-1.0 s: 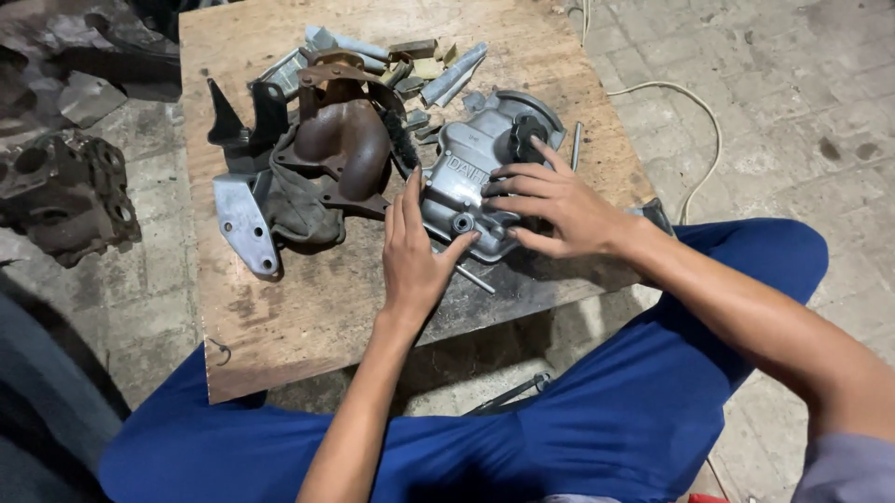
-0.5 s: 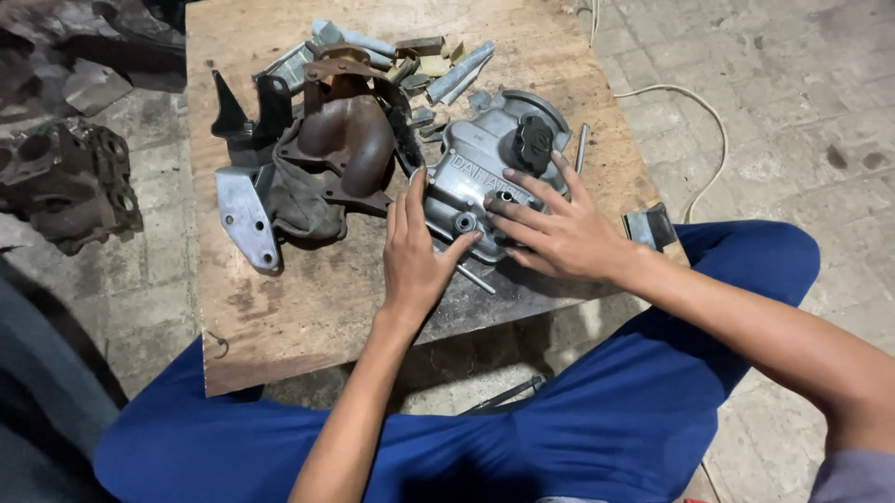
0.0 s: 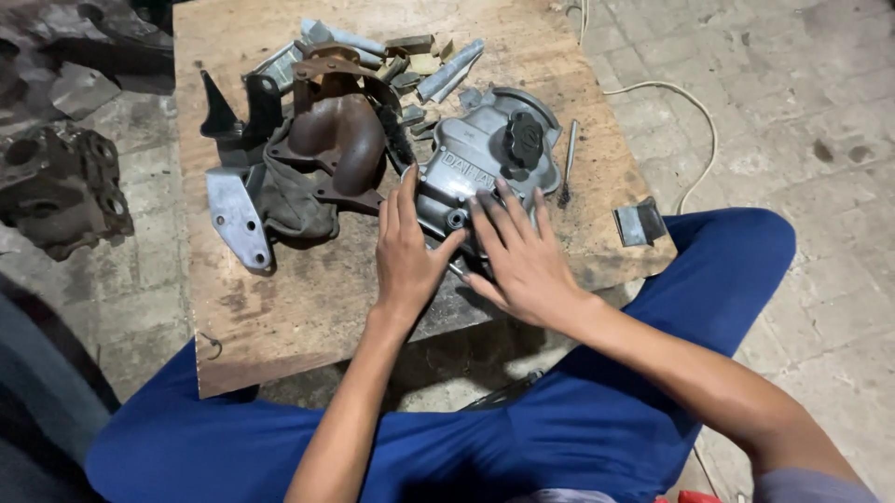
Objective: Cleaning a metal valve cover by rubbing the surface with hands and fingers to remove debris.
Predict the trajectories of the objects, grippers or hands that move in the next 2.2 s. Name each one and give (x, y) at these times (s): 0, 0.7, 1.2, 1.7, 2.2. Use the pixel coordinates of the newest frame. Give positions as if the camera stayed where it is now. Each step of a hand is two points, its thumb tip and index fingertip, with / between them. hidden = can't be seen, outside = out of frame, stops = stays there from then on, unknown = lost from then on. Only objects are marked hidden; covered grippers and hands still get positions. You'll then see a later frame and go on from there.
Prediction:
right hand: (462, 273)/(469, 199) (465, 288)/(471, 212) (468, 272)/(483, 203) (458, 250)/(469, 185) (484, 255)/(485, 182)

